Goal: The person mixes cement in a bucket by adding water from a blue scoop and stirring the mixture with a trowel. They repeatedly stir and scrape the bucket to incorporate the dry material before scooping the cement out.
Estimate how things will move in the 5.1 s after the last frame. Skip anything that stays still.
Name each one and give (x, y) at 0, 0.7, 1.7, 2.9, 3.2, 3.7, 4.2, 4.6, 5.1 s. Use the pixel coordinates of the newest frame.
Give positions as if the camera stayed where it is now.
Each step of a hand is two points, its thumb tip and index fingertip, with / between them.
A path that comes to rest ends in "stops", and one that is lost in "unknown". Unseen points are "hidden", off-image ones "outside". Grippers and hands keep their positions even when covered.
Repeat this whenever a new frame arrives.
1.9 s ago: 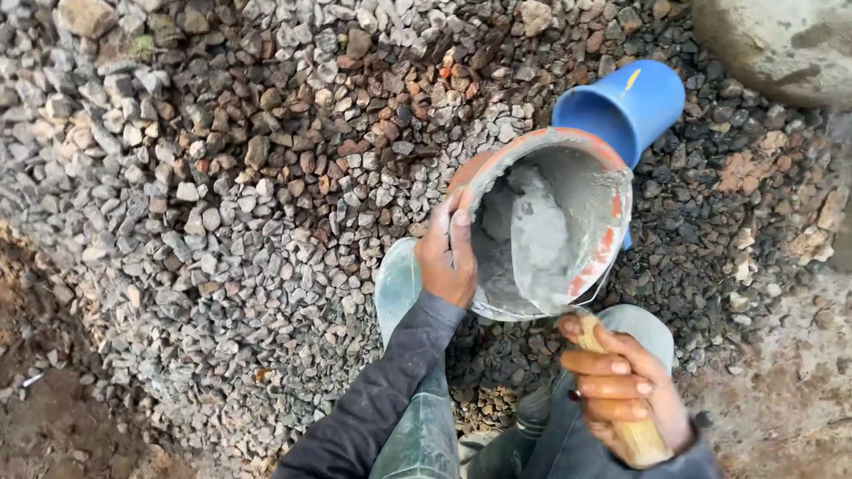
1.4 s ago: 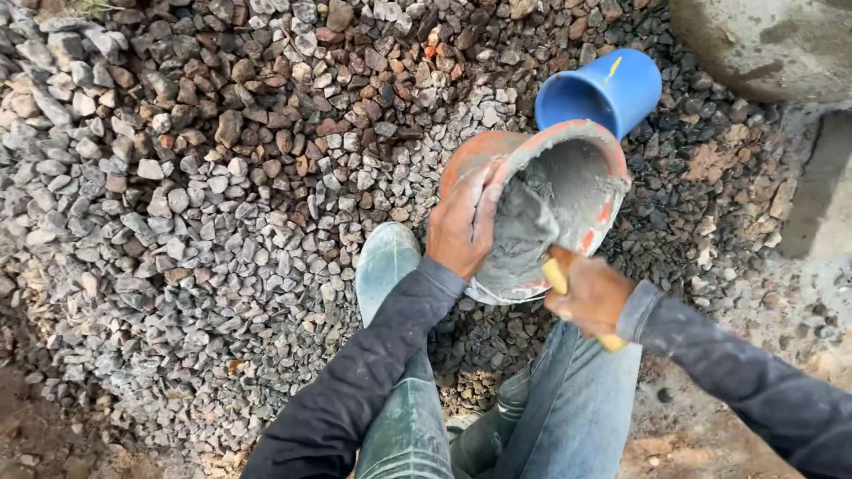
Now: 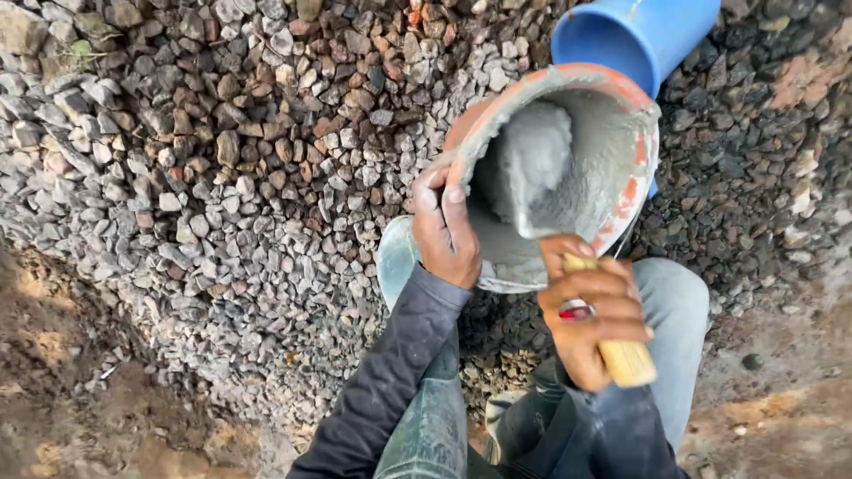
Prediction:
orange cement-stained bucket: (554, 176) (564, 207) (554, 180) (552, 208) (553, 209) (561, 179) (559, 178) (553, 184) (564, 202)
wooden-handled trowel: (570, 253) (674, 196) (578, 274) (650, 192) (622, 254) (541, 257) (650, 260) (591, 259) (657, 228)
left hand: (451, 184)/(450, 161) (555, 233)/(549, 207) (451, 193)/(450, 172) (509, 230)/(501, 215) (475, 225)/(471, 211) (460, 202)/(461, 184) (470, 169)/(474, 156) (462, 181)/(461, 165) (551, 236)/(542, 219)
right hand: (614, 262)/(589, 257) (678, 227)/(695, 214) (619, 280)/(600, 278) (654, 223)/(669, 209) (614, 282)/(622, 283) (575, 263)/(558, 259) (643, 298)/(655, 287) (591, 290)/(601, 261) (637, 248)/(658, 231)

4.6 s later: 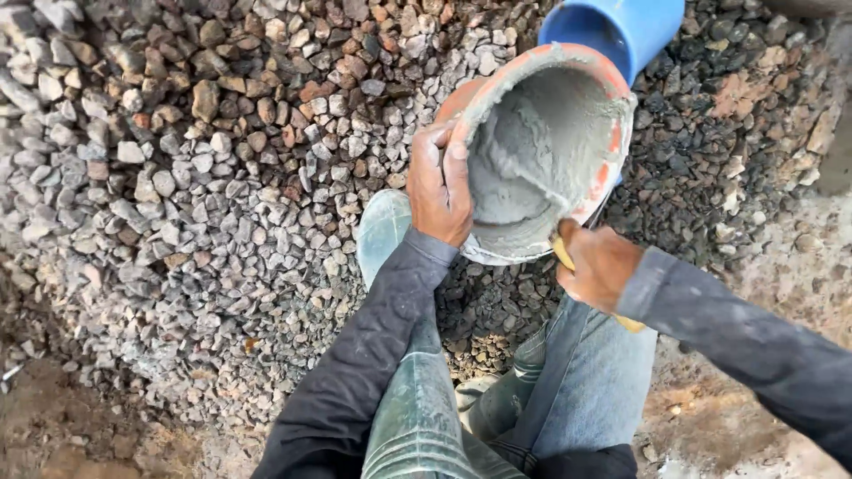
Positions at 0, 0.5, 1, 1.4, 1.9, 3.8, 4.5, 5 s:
orange cement-stained bucket: (538, 152) (546, 169) (540, 154) (543, 138) (539, 138) hidden (486, 164) (490, 145)
wooden-handled trowel: (559, 237) (614, 209) (529, 252) (595, 204) (610, 141) (614, 217) (605, 200) (580, 206)
left hand: (453, 146)/(451, 133) (533, 202)/(526, 185) (450, 153)/(452, 146) (463, 91)/(466, 83) (447, 164)/(438, 134) unknown
right hand: (560, 265)/(567, 239) (598, 227)/(614, 213) (536, 244)/(531, 260) (635, 207)/(577, 197) (648, 130)/(678, 116) (668, 177)/(645, 193) (682, 167)/(631, 187) (619, 162)/(594, 186)

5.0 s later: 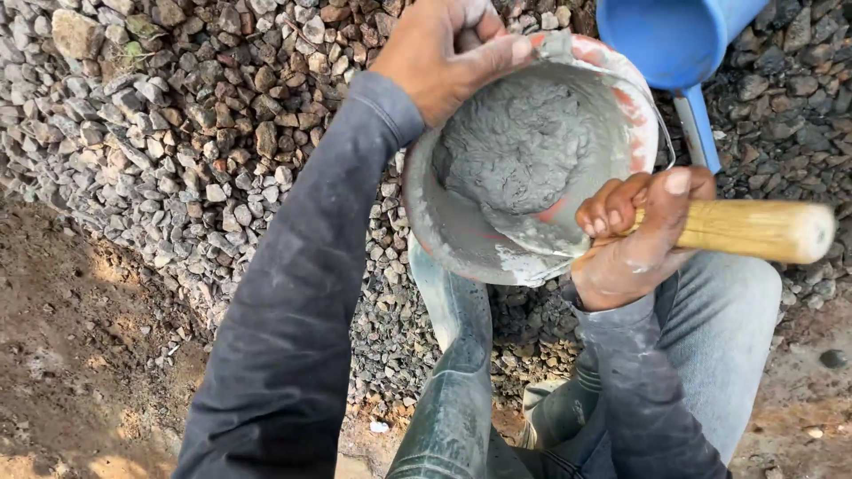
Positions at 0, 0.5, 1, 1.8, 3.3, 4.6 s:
orange cement-stained bucket: (530, 157) (521, 199) (530, 211) (527, 204) (525, 209) (523, 198)
wooden-handled trowel: (639, 224) (574, 266) (627, 200) (555, 247) (630, 169) (631, 167)
left hand: (512, 38)/(480, 61) (443, 162)/(434, 183) (445, 192)/(440, 211) (428, 192)/(433, 205) (451, 198)/(452, 214) (430, 193)/(439, 203)
right hand: (687, 173)/(659, 197) (588, 210)/(584, 219) (632, 168)/(610, 201) (554, 192)/(559, 211) (619, 138)/(615, 149) (608, 155)/(605, 171)

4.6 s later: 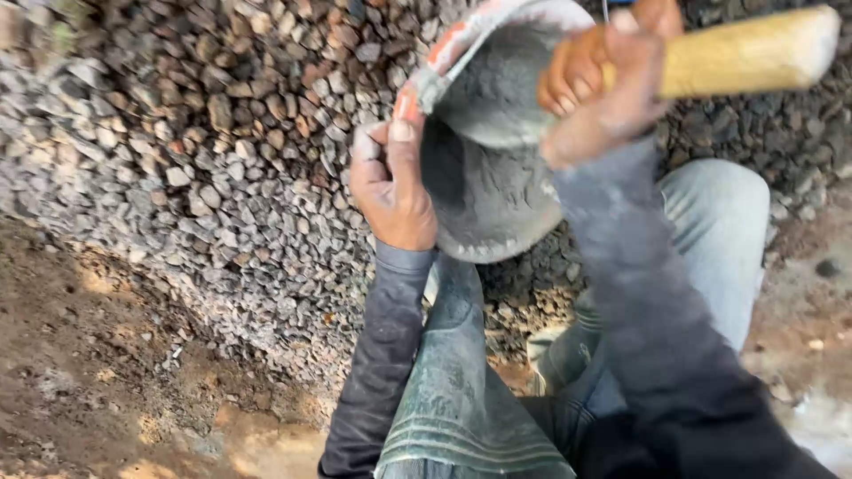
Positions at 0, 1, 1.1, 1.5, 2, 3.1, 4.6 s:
orange cement-stained bucket: (503, 126) (502, 124) (509, 116) (501, 132) (492, 127) (480, 117) (486, 132)
wooden-handled trowel: (615, 77) (623, 76) (555, 146) (539, 178) (641, 78) (599, 42) (562, 146)
left hand: (403, 130)/(415, 144) (392, 134)/(405, 150) (386, 125)/(400, 143) (385, 136)/(400, 150) (388, 148)/(402, 157) (380, 167)/(397, 174) (381, 166)/(396, 171)
right hand: (589, 67)/(588, 87) (575, 83)/(587, 77) (550, 111)/(553, 113) (554, 118)/(557, 131) (621, 67)/(606, 89) (549, 89)/(540, 102) (572, 78)/(577, 81)

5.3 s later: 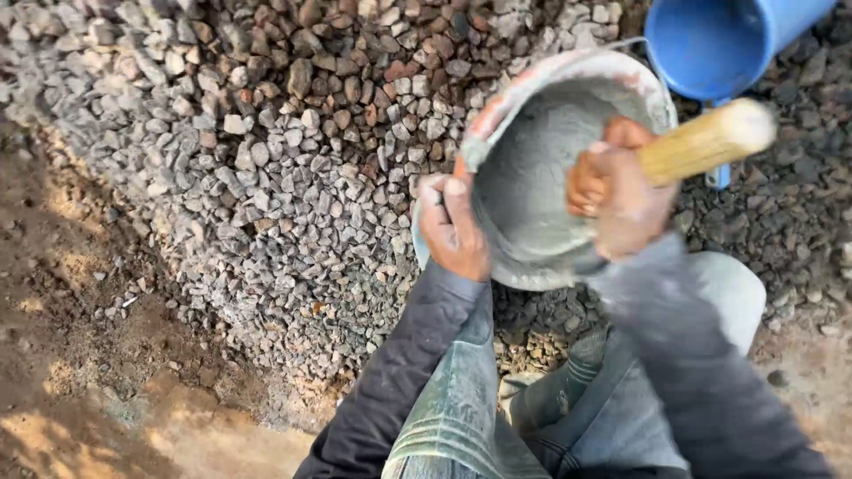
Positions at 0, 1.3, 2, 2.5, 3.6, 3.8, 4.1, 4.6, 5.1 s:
orange cement-stained bucket: (564, 168) (600, 166) (605, 179) (580, 176) (593, 155) (592, 159) (584, 170) (577, 177) (562, 189)
wooden-handled trowel: (632, 170) (693, 149) (629, 284) (658, 161) (613, 222) (645, 271) (662, 287) (615, 257) (656, 207)
left hand: (456, 172)/(463, 179) (571, 105)/(560, 103) (570, 110)/(561, 110) (571, 128)/(561, 108) (498, 116)/(497, 107) (524, 124)/(521, 113) (541, 127)/(536, 107) (517, 114)/(519, 90) (548, 171)/(546, 142)
right hand: (665, 116)/(666, 123) (745, 120)/(727, 133) (653, 302)/(647, 299) (696, 190)/(692, 154) (640, 240)/(622, 243) (683, 289)/(650, 290) (668, 326)/(663, 301) (654, 294)/(623, 244) (671, 239)/(662, 208)

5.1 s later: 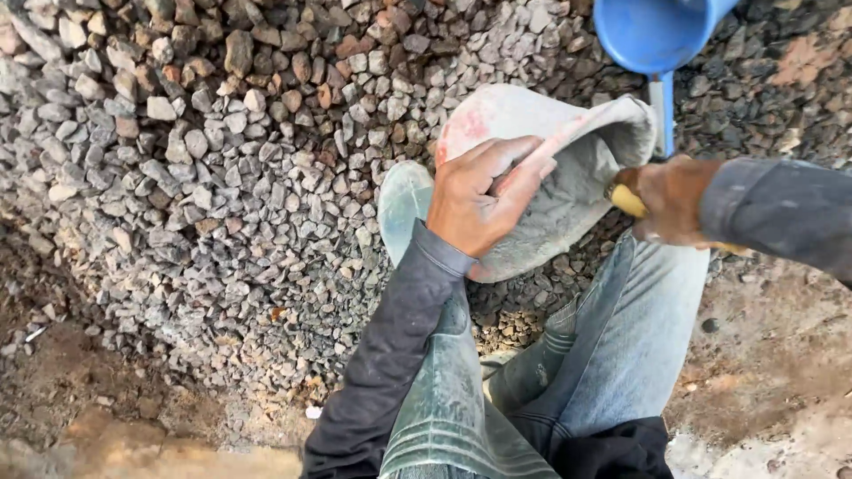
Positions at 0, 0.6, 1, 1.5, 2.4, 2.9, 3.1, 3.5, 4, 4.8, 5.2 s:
orange cement-stained bucket: (546, 178) (557, 128) (573, 148) (572, 163) (578, 156) (582, 166) (566, 177) (573, 161) (567, 126) (591, 152) (597, 152)
wooden-handled trowel: (618, 194) (560, 201) (648, 305) (572, 258) (618, 164) (663, 146) (632, 184) (568, 254) (593, 221) (663, 138) (594, 229)
left hand: (531, 160)/(527, 132) (456, 102)/(450, 91) (527, 119)/(519, 96) (546, 90)/(544, 65) (559, 83)/(559, 58) (552, 94)/(550, 69) (550, 143)/(547, 119) (515, 127)/(512, 110) (459, 98)/(451, 85) (669, 85)/(668, 71) (599, 81)/(601, 71)
right hand: (635, 222)/(622, 195) (582, 218)/(563, 210) (663, 334)/(636, 316) (607, 281)/(595, 253) (602, 208)/(621, 190) (702, 207)/(663, 146) (660, 209)/(656, 183) (559, 291)/(560, 275) (608, 229)/(589, 226) (708, 184)/(697, 132) (590, 270)/(586, 256)

